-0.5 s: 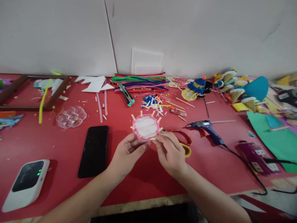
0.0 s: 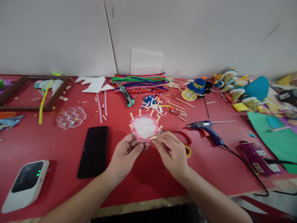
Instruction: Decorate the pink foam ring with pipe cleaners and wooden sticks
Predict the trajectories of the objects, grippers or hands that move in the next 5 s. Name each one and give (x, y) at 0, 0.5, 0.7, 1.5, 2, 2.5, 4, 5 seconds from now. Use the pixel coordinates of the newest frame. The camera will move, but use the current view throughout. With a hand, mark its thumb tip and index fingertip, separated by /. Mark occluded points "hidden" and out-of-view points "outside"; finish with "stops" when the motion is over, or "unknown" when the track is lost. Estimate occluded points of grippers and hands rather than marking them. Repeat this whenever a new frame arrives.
pink foam ring with white centre and sticks: (145, 128) (149, 126) (154, 122) (159, 120) (172, 112) (168, 113) (147, 128) (145, 127)
left hand: (148, 144)/(146, 136) (148, 144)/(143, 141) (139, 136)/(135, 134) (138, 134)/(135, 134) (142, 108)/(141, 118) (147, 124)/(149, 119) (149, 146)/(147, 140) (149, 143)/(147, 138)
right hand: (156, 141)/(150, 140) (156, 139)/(151, 139) (159, 137)/(156, 136) (163, 134)/(162, 132) (175, 128)/(171, 126) (172, 130)/(167, 128) (156, 145)/(148, 143) (154, 144)/(148, 141)

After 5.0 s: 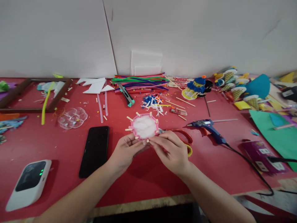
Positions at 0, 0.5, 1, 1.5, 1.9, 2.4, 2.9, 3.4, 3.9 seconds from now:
pink foam ring with white centre and sticks: (145, 126) (141, 125) (123, 117) (121, 117) (130, 120) (132, 120) (129, 120) stops
scissors with red and yellow handles: (179, 138) (179, 138) (179, 138) (176, 146) (166, 150) (164, 148) (163, 148) (163, 151) (163, 152)
pink pipe cleaner: hidden (156, 136) (157, 113) (155, 108) (158, 101) (167, 112) (169, 114) (165, 111) (136, 112)
left hand: (149, 142)/(147, 137) (146, 139)/(143, 138) (132, 128)/(127, 130) (128, 128)/(125, 129) (131, 131)/(131, 129) (134, 132)/(131, 132) stops
right hand: (154, 143)/(148, 140) (159, 136)/(157, 133) (184, 147)/(177, 142) (177, 151)/(179, 151) (165, 153)/(173, 151) (163, 151)/(170, 147) (161, 151)/(169, 148) (159, 153)/(168, 153) (158, 155)/(168, 157)

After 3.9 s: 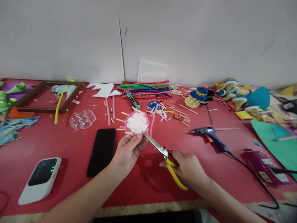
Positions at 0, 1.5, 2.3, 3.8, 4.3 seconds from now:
pink foam ring with white centre and sticks: (137, 123) (152, 132) (154, 133) (146, 130) (143, 126)
scissors with red and yellow handles: (168, 155) (176, 159) (176, 159) (176, 159) (176, 155)
left hand: (143, 134)/(139, 135) (157, 148)/(153, 143) (157, 148)/(156, 140) (140, 133)/(137, 131) (142, 133)/(135, 129)
right hand: (163, 158)/(172, 161) (158, 145)/(153, 146) (168, 132)/(164, 131) (166, 133)/(164, 133) (170, 154)/(168, 151)

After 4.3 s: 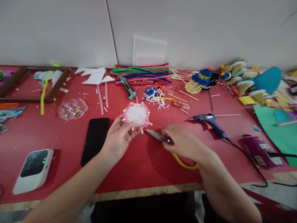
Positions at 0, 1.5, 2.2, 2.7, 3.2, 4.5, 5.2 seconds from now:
pink foam ring with white centre and sticks: (136, 115) (138, 127) (139, 130) (140, 129) (140, 129) (144, 134) (143, 126)
scissors with red and yellow handles: (172, 143) (189, 141) stops
left hand: (136, 122)/(128, 118) (142, 132)/(135, 128) (145, 132)/(141, 122) (148, 132)/(144, 121) (147, 132)/(143, 125) (149, 139)/(145, 136) (149, 137)/(144, 124)
right hand: (166, 142)/(164, 139) (152, 135)/(153, 136) (158, 127)/(159, 129) (160, 126)/(160, 129) (160, 126)/(160, 127) (156, 138)/(160, 140) (157, 130)/(156, 130)

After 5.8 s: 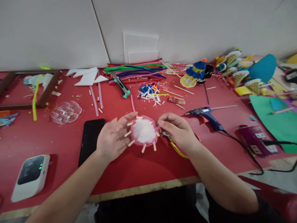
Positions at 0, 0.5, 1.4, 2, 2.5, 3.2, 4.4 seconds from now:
pink foam ring with white centre and sticks: (144, 131) (147, 159) (142, 148) (142, 137) (142, 127) (146, 157) (149, 162)
short wooden stick: hidden hidden hidden hidden hidden (149, 143) (154, 139)
left hand: (123, 119)/(136, 116) (149, 145)/(147, 145) (136, 123)/(148, 134) (137, 127)/(142, 124) (139, 133)/(143, 121) (147, 143)/(152, 144) (150, 148)/(155, 146)
right hand: (158, 123)/(158, 125) (148, 141)/(151, 141) (152, 135)/(156, 132) (158, 138)/(158, 130) (147, 143)/(150, 142) (152, 147)/(146, 138) (154, 132)/(157, 133)

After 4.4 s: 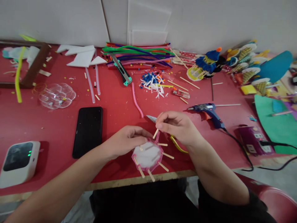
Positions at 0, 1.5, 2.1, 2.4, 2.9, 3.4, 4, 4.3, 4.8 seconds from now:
pink foam ring with white centre and sticks: (148, 155) (136, 114) (139, 115) (139, 115) (138, 115) (138, 116) (138, 116) (136, 116) (131, 112)
blue hot glue gun: (209, 111) (219, 125) (164, 133) (164, 132) (160, 132) (159, 132) (159, 131) (177, 136) (206, 118)
left hand: (150, 141)/(155, 140) (129, 112)/(129, 104) (132, 114)/(133, 105) (134, 114)/(135, 105) (131, 115)/(132, 106) (131, 114)/(132, 106) (131, 114)/(131, 107) (128, 112)/(128, 106) (122, 111)/(120, 104)
right hand: (155, 125)/(159, 127) (188, 129)/(189, 120) (163, 135)/(160, 130) (164, 134)/(161, 130) (160, 133)/(162, 134) (160, 134)/(160, 132) (161, 133)/(158, 130) (173, 136)/(170, 127) (217, 113)/(204, 113)

